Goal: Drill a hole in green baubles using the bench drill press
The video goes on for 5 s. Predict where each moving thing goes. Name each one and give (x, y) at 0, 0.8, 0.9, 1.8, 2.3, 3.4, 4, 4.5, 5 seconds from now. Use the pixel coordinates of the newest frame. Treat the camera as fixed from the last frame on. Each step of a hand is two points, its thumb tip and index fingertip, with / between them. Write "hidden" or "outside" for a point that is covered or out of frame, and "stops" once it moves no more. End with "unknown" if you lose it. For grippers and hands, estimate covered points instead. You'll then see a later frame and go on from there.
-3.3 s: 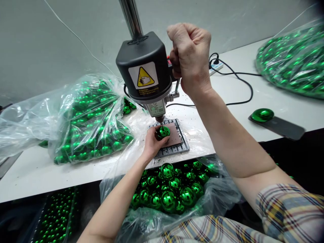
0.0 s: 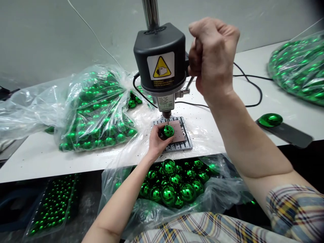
shiny green bauble: (167, 132) (146, 152) (143, 153) (138, 155) (139, 161) (142, 153) hidden hidden hidden
shiny green bauble: hidden hidden hidden hidden hidden hidden hidden (130, 98) (139, 107)
drill press lever with red knob: (199, 62) (199, 64) (198, 64) (196, 62) (196, 62) (197, 59) (196, 60) (194, 55) (195, 52)
left hand: (172, 136)/(165, 127) (155, 158)/(145, 146) (148, 161)/(139, 148) (128, 154)/(137, 151) (148, 166)/(131, 156) (137, 149)/(144, 151) (146, 157)/(147, 152) (135, 107)/(136, 100) unknown
right hand: (191, 28)/(201, 49) (186, 31)/(200, 47) (190, 34)/(200, 48) (187, 35)/(198, 49) (189, 33)/(199, 50) (188, 24)/(199, 47) (187, 25)/(197, 48) (184, 16)/(196, 50) (182, 3)/(197, 50)

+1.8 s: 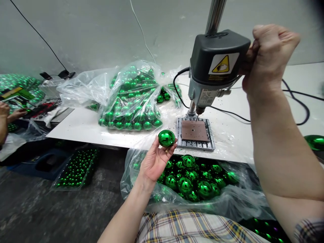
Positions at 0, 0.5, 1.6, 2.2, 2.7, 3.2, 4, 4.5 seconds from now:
shiny green bauble: hidden hidden hidden hidden (160, 92) (168, 101) (186, 122) (194, 124)
drill press lever with red knob: (251, 62) (251, 62) (252, 60) (252, 60) (252, 55) (255, 53) (251, 60) (255, 58)
left hand: (160, 134)/(166, 136) (176, 148)/(162, 137) (166, 133)/(170, 137) (172, 142)/(173, 139) (163, 101)/(164, 95) unknown
right hand: (249, 37)/(259, 50) (252, 36)/(259, 50) (253, 28)/(260, 48) (252, 28)/(257, 49) (253, 21)/(256, 51) (257, 10)/(257, 51) (260, 9)/(264, 43) outside/(264, 42)

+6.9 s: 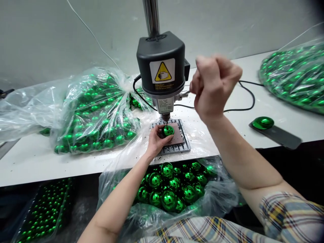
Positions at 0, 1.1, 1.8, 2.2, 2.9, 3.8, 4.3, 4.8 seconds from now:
shiny green bauble: hidden (133, 105) (159, 129) (165, 131) (168, 131) (168, 132) (164, 135) hidden
shiny green bauble: hidden hidden (136, 102) (136, 102) (136, 102) (136, 102) (136, 102) (143, 112)
drill press lever with red knob: (204, 84) (197, 65) (198, 64) (198, 65) (204, 85) (199, 113) (199, 71) (196, 67)
left hand: (174, 136)/(167, 127) (134, 98)/(134, 98) (163, 129)/(157, 125) (171, 134)/(163, 126) (174, 136)/(166, 127) (174, 137)/(167, 128) (170, 144)/(163, 134) unknown
right hand: (197, 61)/(202, 90) (186, 22)/(197, 62) (195, 11)/(199, 59) (196, 1)/(200, 56) (197, 55)/(207, 89) (193, 115)/(205, 127) (189, 39)/(200, 67) (186, 28)/(199, 65)

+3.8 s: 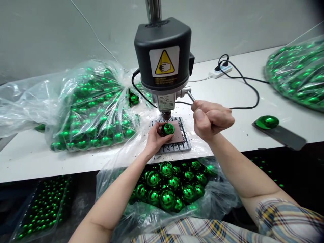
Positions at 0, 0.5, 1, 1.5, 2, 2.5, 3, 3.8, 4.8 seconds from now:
shiny green bauble: (134, 99) (134, 99) (142, 109) (149, 119) (157, 129) (164, 129) (167, 130) stops
drill press lever with red knob: (202, 111) (206, 62) (203, 58) (204, 56) (205, 56) (205, 55) (206, 56) (210, 81) (208, 97)
left hand: (174, 135)/(167, 125) (169, 142)/(163, 133) unknown
right hand: (196, 113)/(208, 127) (196, 23)/(207, 57) (194, 7)/(207, 55) outside/(206, 55) outside/(207, 52) outside/(210, 49) outside/(210, 48) (209, 46)/(214, 86) (206, 85)/(211, 110)

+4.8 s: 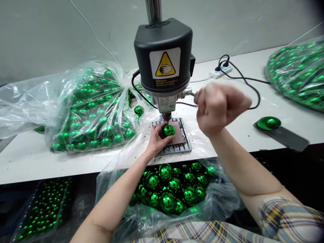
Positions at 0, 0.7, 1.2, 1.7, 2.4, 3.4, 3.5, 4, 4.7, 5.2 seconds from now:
shiny green bauble: (169, 130) (129, 208) stops
shiny green bauble: hidden (133, 104) (143, 119) (163, 127) (169, 130) (169, 130) (169, 131) (168, 131) (140, 209) (140, 209)
shiny green bauble: (139, 111) (139, 111) (139, 111) (139, 111) (139, 111) (139, 111) (139, 111) (139, 111) (135, 118) (142, 115)
drill press lever with red knob: (210, 99) (205, 61) (206, 59) (206, 59) (209, 65) (205, 111) (205, 112) (213, 78) (207, 61) (207, 61)
left hand: (174, 136)/(169, 123) (144, 111)/(144, 108) (142, 114)/(144, 110) (165, 131)/(160, 121) (174, 137)/(167, 124) (173, 137)/(167, 124) (174, 137)/(167, 124) (172, 136)/(165, 124) (143, 118)/(143, 116) (135, 109)/(138, 109)
right hand: (207, 87)/(213, 113) (194, 6)/(208, 55) outside/(210, 55) (201, 14)/(210, 51) (207, 26)/(221, 65) (201, 111)/(212, 125) (200, 113)/(210, 125) (215, 45)/(211, 89) (199, 13)/(208, 58) (199, 12)/(212, 58)

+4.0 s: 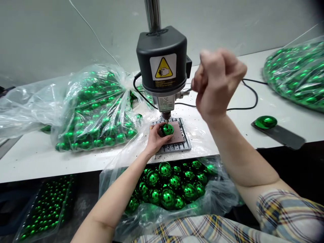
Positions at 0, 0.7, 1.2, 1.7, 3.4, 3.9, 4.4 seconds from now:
shiny green bauble: (168, 130) (141, 201) (141, 201) (141, 201) hidden hidden hidden
shiny green bauble: (139, 119) (136, 118) (143, 115) (177, 115) (186, 82) (191, 85) (198, 90)
drill press lever with red knob: (207, 80) (201, 64) (201, 64) (202, 63) (198, 52) stops
left hand: (172, 135)/(166, 123) (144, 118)/(144, 116) (136, 109)/(140, 109) (154, 127)/(154, 122) unknown
right hand: (205, 52)/(205, 89) (192, 24)/(202, 62) (192, 24)/(205, 62) (198, 25)/(205, 58) (186, 73)/(188, 71) unknown

